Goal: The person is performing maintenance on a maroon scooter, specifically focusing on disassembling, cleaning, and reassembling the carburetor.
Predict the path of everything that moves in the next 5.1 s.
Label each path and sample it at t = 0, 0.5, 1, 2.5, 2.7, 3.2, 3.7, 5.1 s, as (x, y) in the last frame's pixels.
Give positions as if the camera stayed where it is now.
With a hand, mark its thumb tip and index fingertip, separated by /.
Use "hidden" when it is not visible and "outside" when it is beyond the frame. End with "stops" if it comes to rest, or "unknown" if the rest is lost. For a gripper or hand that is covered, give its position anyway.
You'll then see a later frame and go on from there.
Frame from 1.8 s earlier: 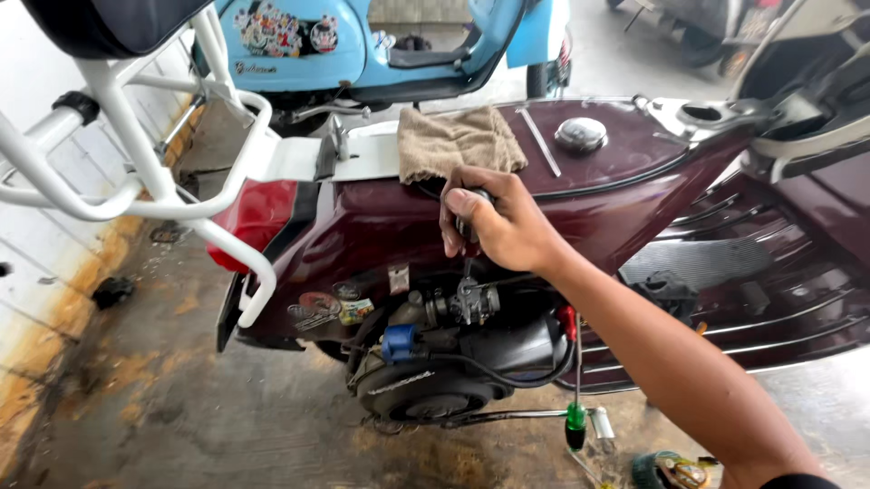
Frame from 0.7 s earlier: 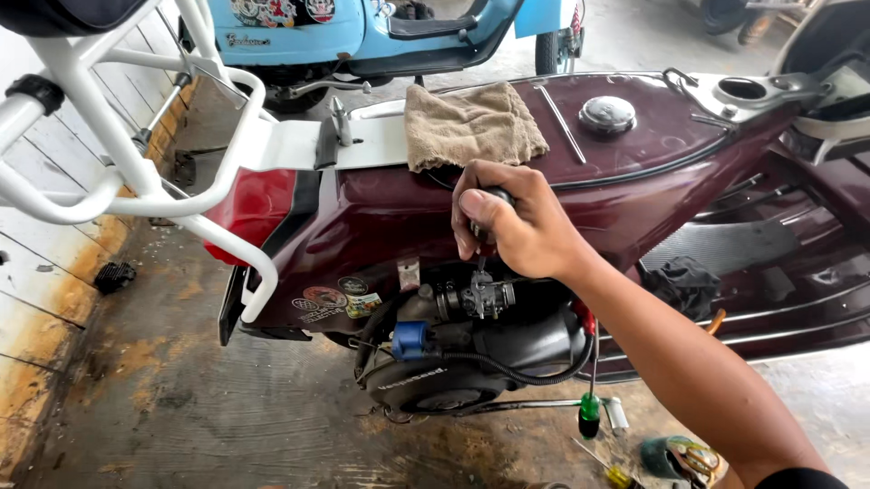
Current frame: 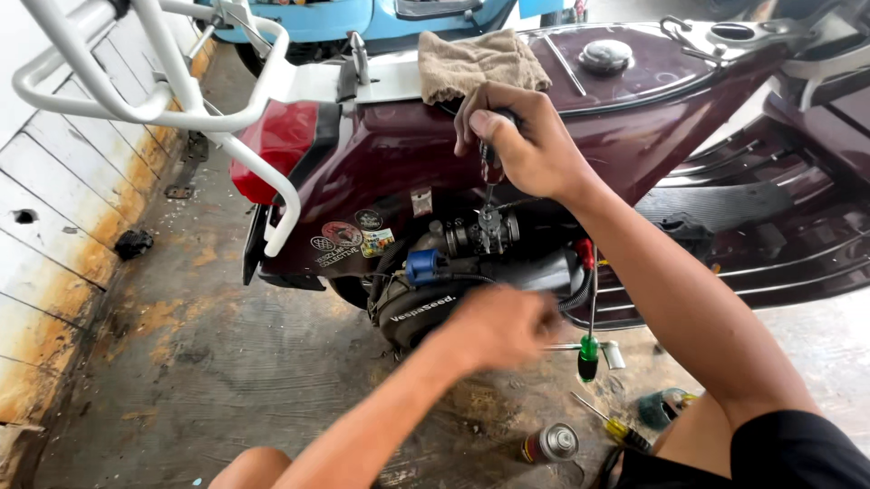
screwdriver with stars-and-stripes handle: (491, 160) (499, 158) (499, 152) (490, 158) (487, 150) (498, 154) (555, 142) (493, 260)
left hand: (555, 360)/(532, 362) (502, 238)/(481, 195) (499, 237)/(492, 207) (511, 251)/(493, 212) (512, 249)/(493, 210) (514, 245)/(497, 205) (510, 237)/(492, 193) (433, 251)/(442, 247)
right hand: (470, 122)/(465, 148) (478, 124)/(476, 149) (475, 123)/(474, 153) (475, 114)/(478, 153) (473, 106)/(476, 151) (486, 102)/(489, 149) (570, 59)/(555, 103) (486, 266)/(490, 264)

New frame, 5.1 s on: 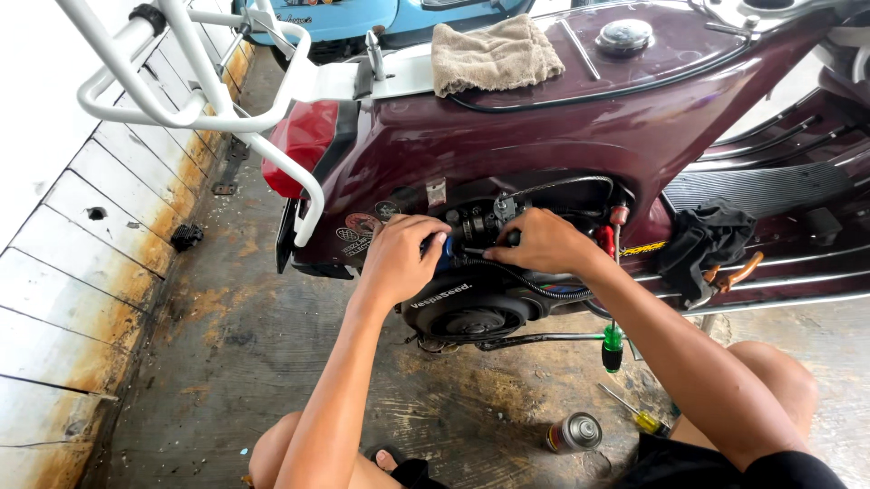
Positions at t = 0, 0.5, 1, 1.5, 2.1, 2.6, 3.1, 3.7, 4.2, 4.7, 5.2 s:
screwdriver with stars-and-stripes handle: (500, 243) (557, 233) (571, 243) (540, 223) (525, 237) (390, 236) (316, 241) (304, 220) (329, 202) (375, 237) (397, 335)
left hand: (439, 234)/(449, 231) (508, 237)/(515, 219) (412, 205)/(417, 199) (401, 199)/(406, 194) (494, 211)/(508, 212) (327, 200)/(344, 181) (257, 202)/(275, 182) (237, 182)/(248, 159) (269, 166)/(283, 144) (329, 199)/(350, 188) (412, 299)/(384, 306)
right hand: (492, 248)/(498, 247) (536, 235)/(541, 230) (638, 223)/(621, 223) (601, 216)/(582, 216) (547, 255)/(530, 235) (533, 239)/(544, 218) (497, 235)/(522, 221) (502, 225)/(518, 208) (501, 230)/(509, 203) (491, 217)/(499, 196) (497, 222)/(495, 198)

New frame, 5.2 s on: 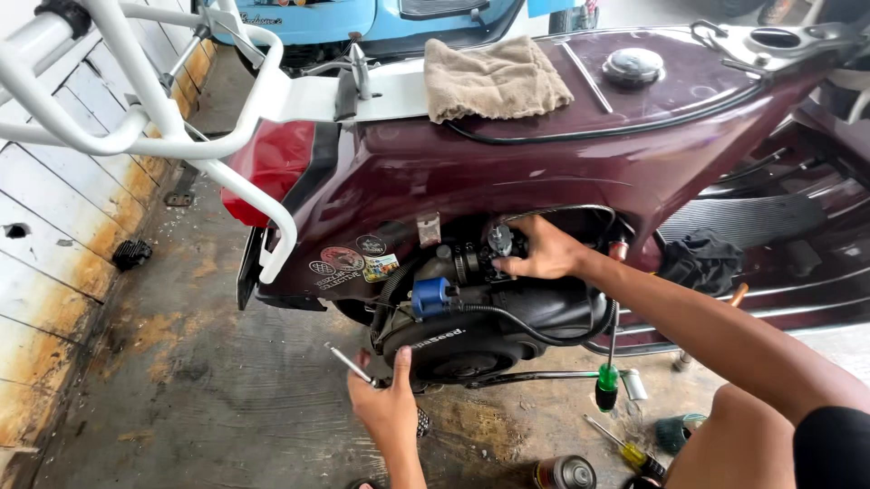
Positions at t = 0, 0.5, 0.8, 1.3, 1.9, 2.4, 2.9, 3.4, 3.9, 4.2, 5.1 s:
right hand: (494, 260)/(490, 231) (499, 258)/(488, 244) (494, 262)/(486, 246) (499, 258)/(497, 248) (503, 267)/(501, 221) (499, 288)/(521, 250) (493, 283)/(521, 257) (496, 281)/(522, 264) (495, 280)/(516, 261) (497, 288)/(514, 250) (493, 288)/(510, 254)

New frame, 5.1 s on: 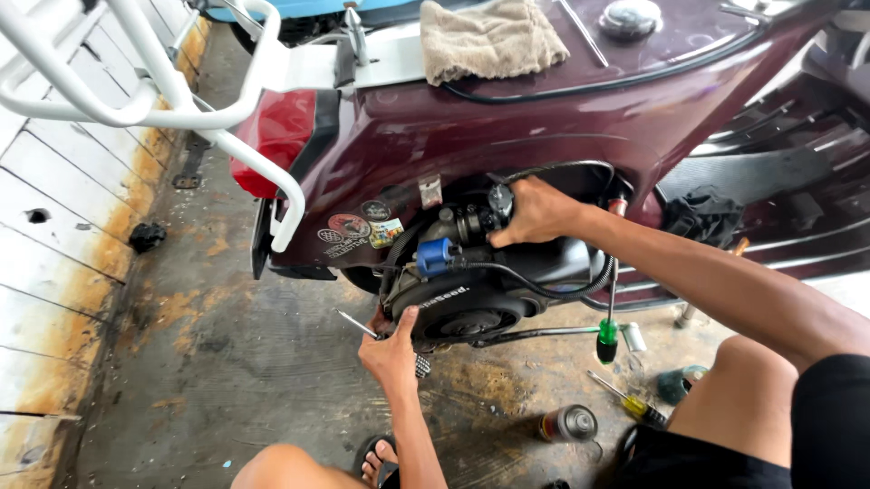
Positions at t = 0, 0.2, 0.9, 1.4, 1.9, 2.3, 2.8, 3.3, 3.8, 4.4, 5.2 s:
screwdriver with stars-and-stripes handle: (385, 340) (384, 338) (383, 335) (383, 339) (383, 367) (391, 346) (392, 347) (386, 346) (392, 353) (390, 350) (391, 375)
left hand: (418, 310)/(384, 312) (416, 309)/(387, 314) (417, 305)/(383, 308) (416, 309)/(381, 311) (372, 322)/(364, 330) (414, 315)/(384, 322) (419, 316)/(386, 321) (414, 315)/(381, 322) (416, 318)/(385, 323) (418, 316)/(384, 322) (363, 338)/(356, 335)
right hand: (488, 247)/(505, 215) (491, 248)/(506, 215) (491, 246)/(506, 203) (488, 245)/(505, 207) (487, 239)/(511, 212) (493, 237)/(522, 213) (494, 241)/(523, 219) (489, 240)/(524, 217) (611, 280)/(630, 260) (570, 287)/(620, 251) (633, 308)/(658, 276)

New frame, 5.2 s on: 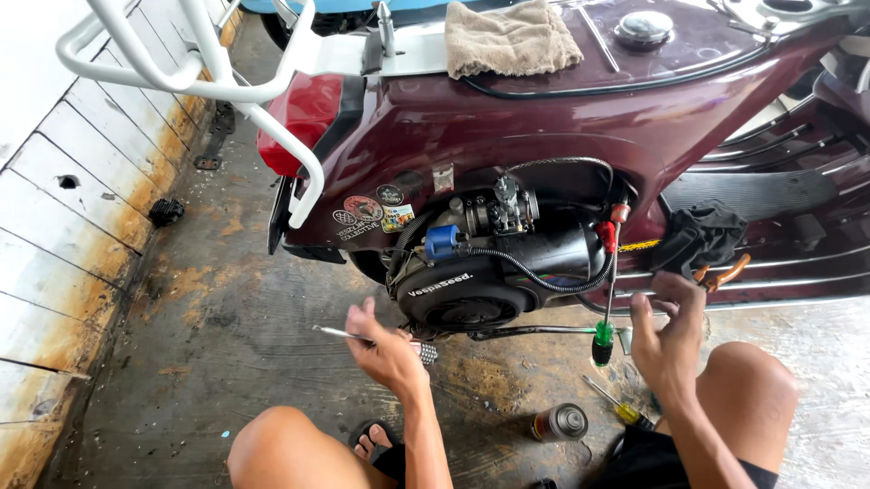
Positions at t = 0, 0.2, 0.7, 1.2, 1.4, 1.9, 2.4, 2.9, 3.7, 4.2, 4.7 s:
screwdriver with stars-and-stripes handle: (394, 346) (454, 339) (574, 316) (544, 257) (532, 255) (512, 252) (503, 255) (503, 259) (499, 254) (490, 247) (483, 247)
left hand: (372, 308)/(365, 307) (384, 316)/(406, 291) (533, 278)/(543, 256) (478, 206)/(484, 189) (473, 209)/(482, 191) (482, 216)/(485, 201) (481, 220)/(479, 191) (491, 227)/(470, 188) (485, 223)/(475, 195) stops
right hand: (629, 302)/(655, 273) (558, 371)/(552, 322) (580, 348)/(593, 315) (549, 275)/(567, 247) (531, 272)/(538, 248) (509, 268)/(523, 246) (482, 268)/(501, 242) (485, 273)/(503, 248) (482, 259)/(502, 240) (483, 259)/(494, 246) (466, 263)/(489, 237)

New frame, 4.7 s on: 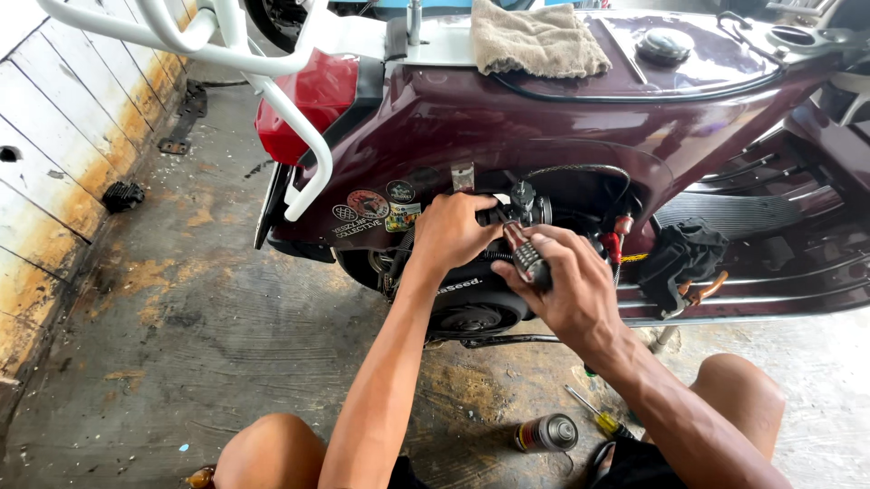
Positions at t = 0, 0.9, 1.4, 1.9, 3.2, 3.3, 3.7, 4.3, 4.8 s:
screwdriver with stars-and-stripes handle: (522, 250) (521, 233) (507, 212) hidden (511, 233) (511, 236) hidden hidden hidden
left hand: (506, 223)/(499, 198) (474, 203)/(491, 185) (486, 198)/(498, 193) (485, 189)/(490, 197) (489, 205)/(499, 194) (492, 208)/(500, 196) (487, 202)/(499, 193) stops
right hand: (501, 267)/(531, 240) (526, 259)/(523, 234) (506, 234)/(518, 215) (505, 244)/(499, 214) (519, 241)/(512, 237) (518, 243)/(511, 239) (527, 237)/(521, 233) (513, 250)/(524, 222) (525, 239)/(540, 226)

